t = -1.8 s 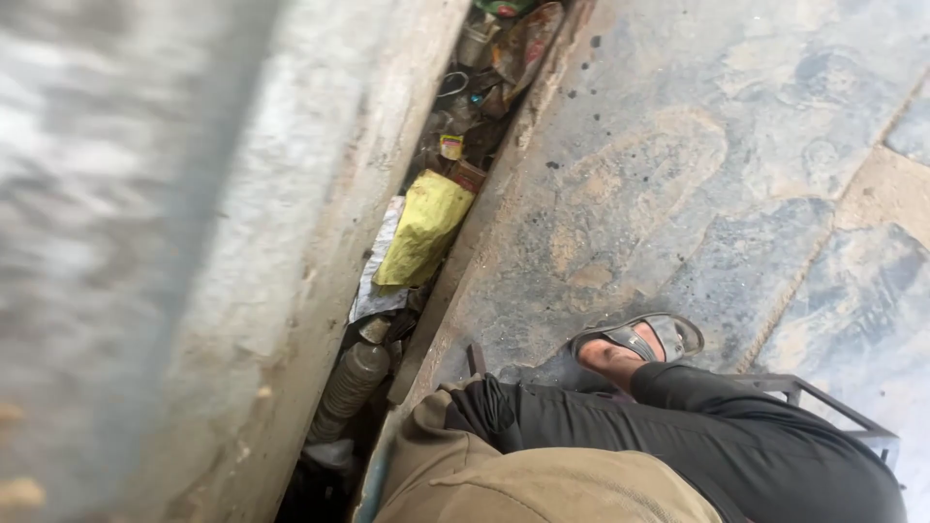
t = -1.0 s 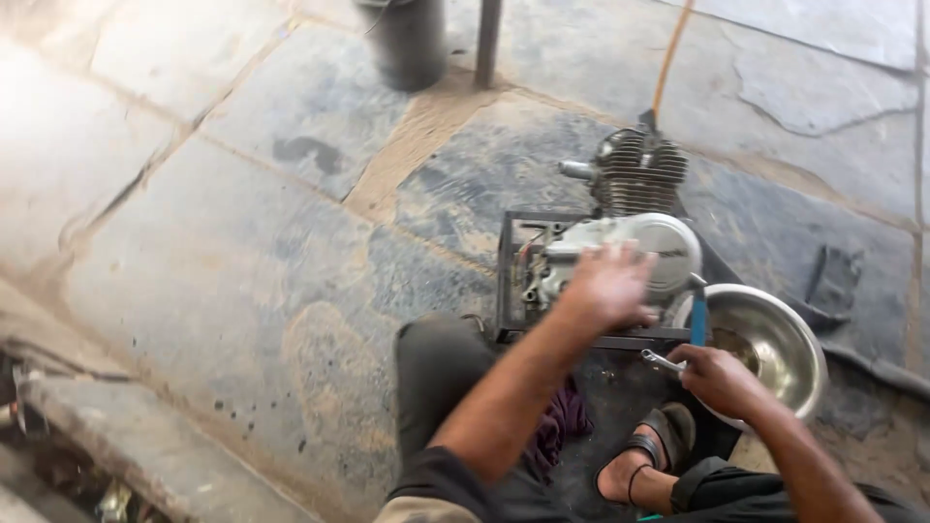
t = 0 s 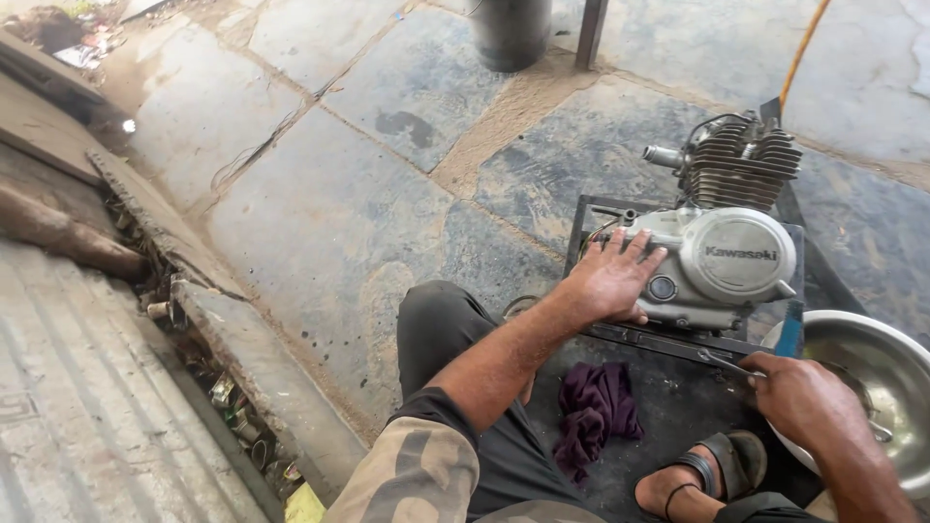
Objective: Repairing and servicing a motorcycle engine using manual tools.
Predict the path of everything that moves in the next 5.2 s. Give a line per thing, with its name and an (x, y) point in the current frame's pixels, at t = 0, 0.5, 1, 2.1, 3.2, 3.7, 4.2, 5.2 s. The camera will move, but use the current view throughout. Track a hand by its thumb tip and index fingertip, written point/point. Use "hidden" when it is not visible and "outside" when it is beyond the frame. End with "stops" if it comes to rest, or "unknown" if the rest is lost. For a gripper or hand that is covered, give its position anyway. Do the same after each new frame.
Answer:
silver ring spanner: (795, 395) (789, 409) (755, 389) (693, 388) (701, 374) (725, 360) (724, 356) (699, 369)
left hand: (645, 326)/(661, 248) (722, 353)/(705, 331) (707, 314)/(688, 297) (663, 334)/(673, 227) (662, 334)/(671, 224) (660, 318)/(664, 221) (659, 307)/(678, 212) (666, 313)/(677, 217)
right hand: (756, 383)/(745, 368) (786, 396)/(777, 393) (747, 382)/(751, 378) (686, 369)/(675, 359) (685, 359)/(682, 353) (718, 358)/(729, 353) (719, 353)/(723, 349) (686, 367)/(679, 359)

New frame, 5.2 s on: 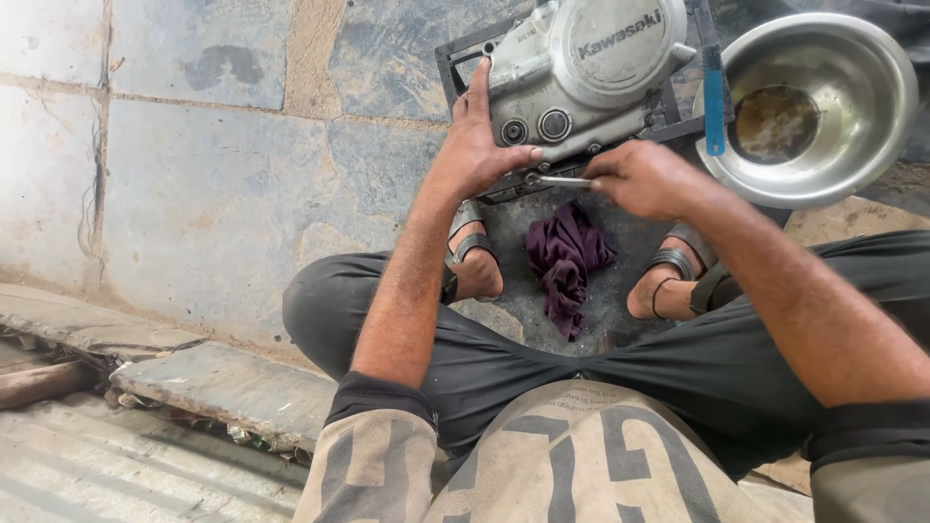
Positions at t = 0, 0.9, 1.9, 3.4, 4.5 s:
silver ring spanner: (604, 185) (584, 229) (559, 249) (624, 168) (624, 172)
left hand: (541, 156)/(480, 55) (545, 183)/(474, 73) stops
right hand: (590, 192)/(584, 188) (564, 204)/(556, 207) (551, 220)/(543, 215) (581, 174)/(582, 167) (578, 178)/(587, 175)

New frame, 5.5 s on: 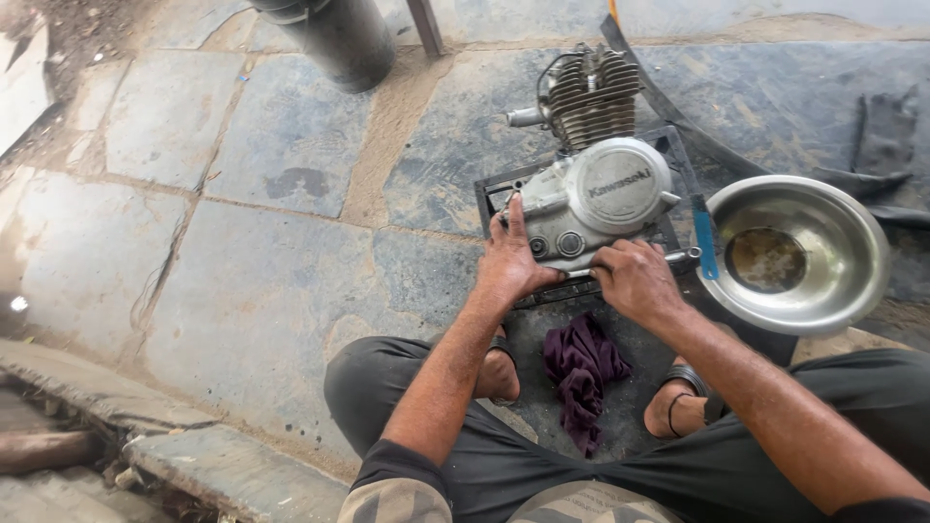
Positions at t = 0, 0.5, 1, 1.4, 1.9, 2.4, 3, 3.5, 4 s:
silver ring spanner: (631, 264) (572, 338) (632, 270) (583, 335) (615, 306) (623, 284) (592, 326) (604, 315) (599, 321)
right hand: (594, 274)/(597, 270) (568, 315)/(559, 309) (594, 275)/(599, 269) (573, 321)/(560, 305) (582, 295)/(585, 294) (590, 288)/(590, 283) (577, 313)/(566, 309) (576, 295)/(579, 298) (571, 299)/(574, 306)

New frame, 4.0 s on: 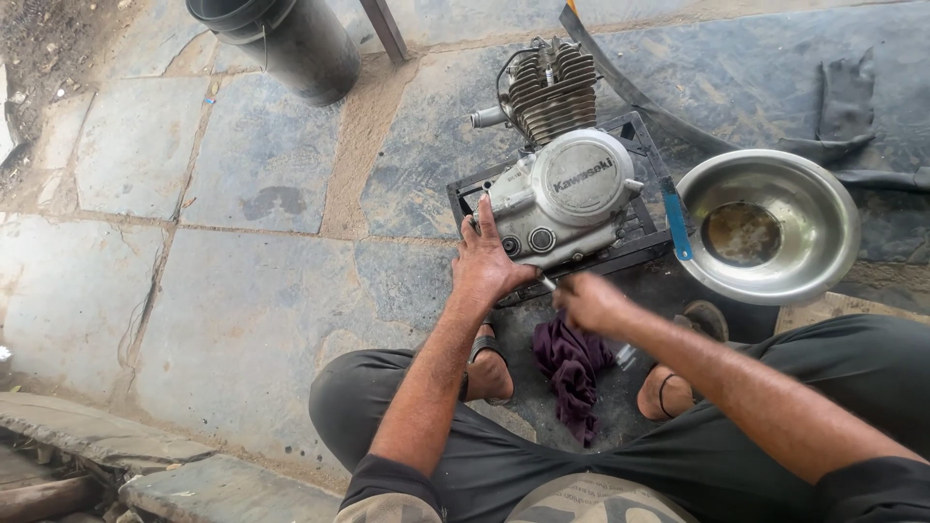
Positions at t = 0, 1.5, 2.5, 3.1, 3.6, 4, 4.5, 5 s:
silver ring spanner: (584, 317) (602, 273) (555, 329) (599, 280) (584, 316) (584, 316) (603, 266) (604, 274)
right hand: (554, 298)/(558, 303) (578, 283)/(576, 276) (549, 326)/(541, 326) (586, 278)/(580, 272) (558, 297)/(560, 295) (567, 310)/(556, 309) (573, 272)/(575, 268) (570, 279)/(575, 275)

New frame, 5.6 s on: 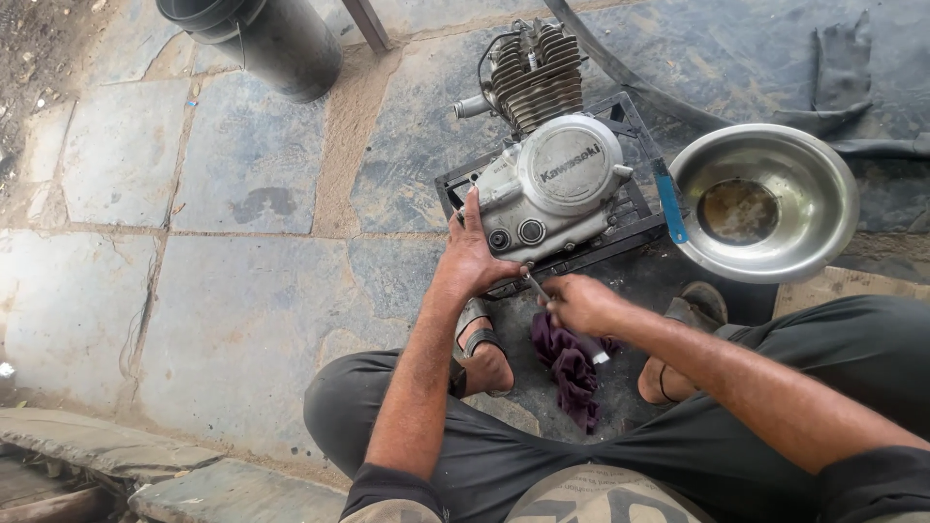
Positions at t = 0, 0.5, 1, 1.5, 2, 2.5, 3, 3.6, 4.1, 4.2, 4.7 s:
silver ring spanner: (562, 314) (582, 294) (581, 300) (576, 305) (570, 303) (592, 264) (592, 270) (598, 262) (596, 269) (596, 270) (592, 275)
right hand: (546, 305)/(542, 306) (558, 284)/(561, 281) (560, 297)/(550, 293) (557, 292)/(560, 289) (560, 304)/(549, 301) (554, 264)/(565, 265) (556, 276)/(571, 274) (556, 268)/(573, 268) (555, 270)/(569, 269) (556, 270)/(570, 270) (551, 277)/(565, 278)

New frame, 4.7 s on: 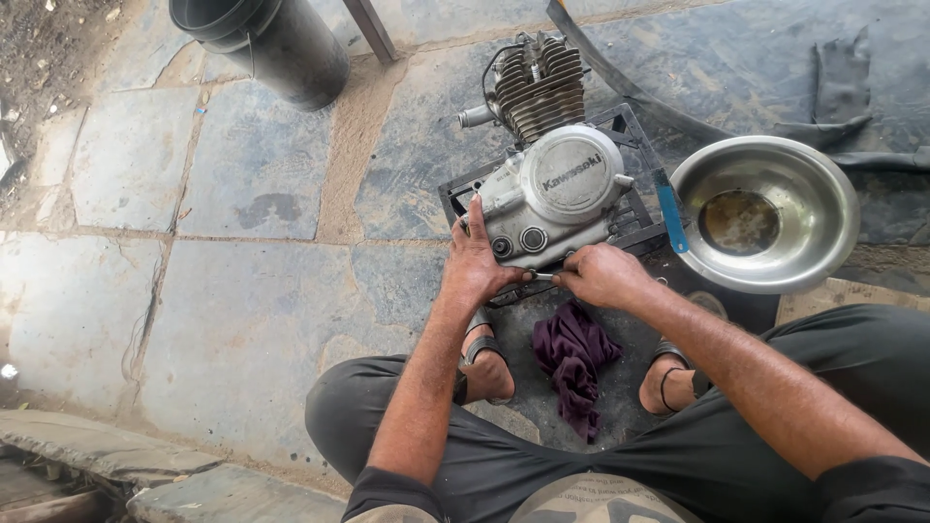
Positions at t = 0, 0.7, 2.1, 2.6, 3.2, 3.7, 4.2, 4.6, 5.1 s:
silver ring spanner: (596, 279) (545, 330) (595, 267) (596, 275) (589, 291) (596, 265) (562, 322) (580, 306) (597, 259)
right hand: (555, 281)/(569, 282) (541, 314)/(540, 316) (571, 268)/(569, 268) (569, 279)/(568, 275) (568, 285)/(556, 282) (575, 269)/(563, 267) (551, 303)/(548, 302) (558, 296)/(548, 297) (570, 265)/(571, 263)

